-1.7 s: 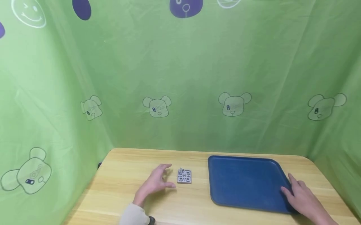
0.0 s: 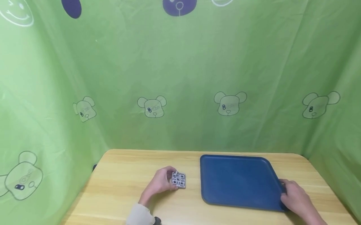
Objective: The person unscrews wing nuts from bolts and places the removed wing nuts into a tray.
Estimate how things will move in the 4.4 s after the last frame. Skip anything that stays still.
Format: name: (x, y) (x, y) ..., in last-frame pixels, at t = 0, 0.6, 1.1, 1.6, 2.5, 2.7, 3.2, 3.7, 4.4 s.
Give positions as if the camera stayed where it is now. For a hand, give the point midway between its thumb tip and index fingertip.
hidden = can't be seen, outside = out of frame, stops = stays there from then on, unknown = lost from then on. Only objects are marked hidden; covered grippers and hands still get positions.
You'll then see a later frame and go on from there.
blue plastic tray: (241, 182) (235, 181) (228, 179) (220, 178) (215, 176) (213, 175) (212, 175) (209, 175) (201, 174)
square gray plate with bolt: (178, 180) (175, 179) (172, 173) (175, 174) (172, 169) stops
metal wing nut: (175, 174) (171, 173) (168, 168) (172, 170) (167, 166) stops
left hand: (186, 179) (183, 177) (180, 172) (182, 172) (179, 168) (178, 168) (178, 168) (180, 169) (179, 165)
right hand: (289, 184) (283, 183) (275, 181) (266, 178) (261, 178) (259, 177) (258, 177) (255, 178) (246, 178)

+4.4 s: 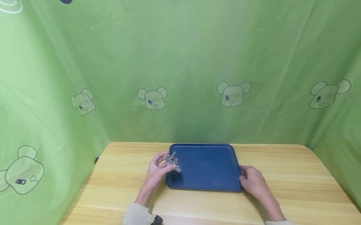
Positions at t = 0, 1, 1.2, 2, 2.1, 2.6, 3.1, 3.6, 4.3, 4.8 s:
square gray plate with bolt: (173, 164) (177, 165) (179, 167) (186, 170) (186, 169) (190, 170) (194, 173) (197, 176) stops
metal wing nut: (171, 158) (179, 160) (181, 162) (190, 165) (190, 164) (193, 166) (198, 169) (201, 172) stops
left hand: (181, 159) (186, 162) (188, 163) (196, 169) (196, 169) (199, 171) (204, 175) (207, 177) stops
right hand: (249, 171) (243, 169) (243, 168) (237, 162) (235, 161) (225, 164) (216, 169) (211, 170) stops

